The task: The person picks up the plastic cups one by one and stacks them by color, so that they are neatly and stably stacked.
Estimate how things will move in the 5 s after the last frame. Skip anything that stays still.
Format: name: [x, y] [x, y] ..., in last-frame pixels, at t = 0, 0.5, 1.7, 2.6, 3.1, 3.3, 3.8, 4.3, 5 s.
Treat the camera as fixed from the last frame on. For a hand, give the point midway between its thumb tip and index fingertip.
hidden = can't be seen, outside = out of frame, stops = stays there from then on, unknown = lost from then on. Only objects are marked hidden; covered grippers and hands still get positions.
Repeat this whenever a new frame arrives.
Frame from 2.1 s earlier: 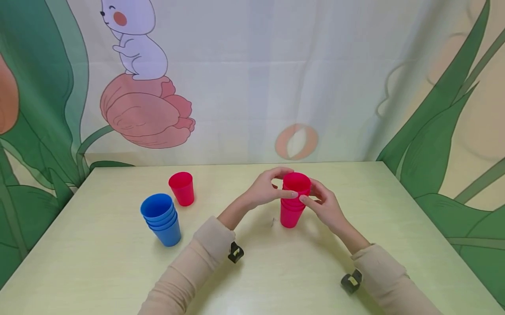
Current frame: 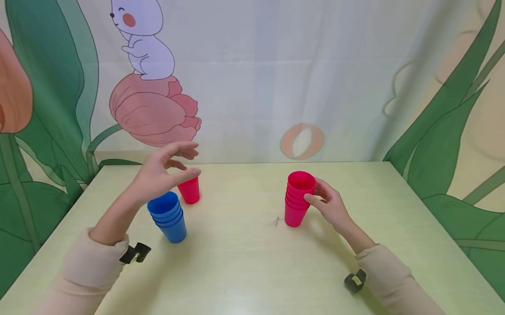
red plastic cup: [189, 189] [189, 189] [189, 185] [188, 173] [189, 170] [191, 166] [198, 162] [214, 160] [244, 160]
left hand: [203, 157] [182, 158] [194, 178] [192, 166] [192, 162] [194, 159] [201, 156] [216, 154] [244, 154]

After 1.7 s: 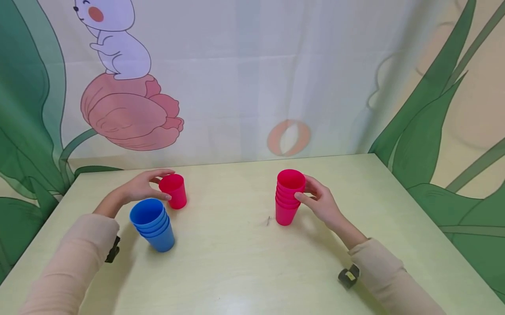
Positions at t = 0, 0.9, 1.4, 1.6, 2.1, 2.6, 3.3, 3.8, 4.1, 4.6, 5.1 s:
red plastic cup: [174, 191] [171, 178] [171, 175] [173, 171] [180, 167] [197, 165] [229, 163] [253, 155] [265, 155] [277, 155] [285, 162]
left hand: [179, 182] [177, 169] [176, 166] [177, 162] [185, 159] [200, 156] [230, 155] [252, 148] [264, 147] [275, 147] [282, 153]

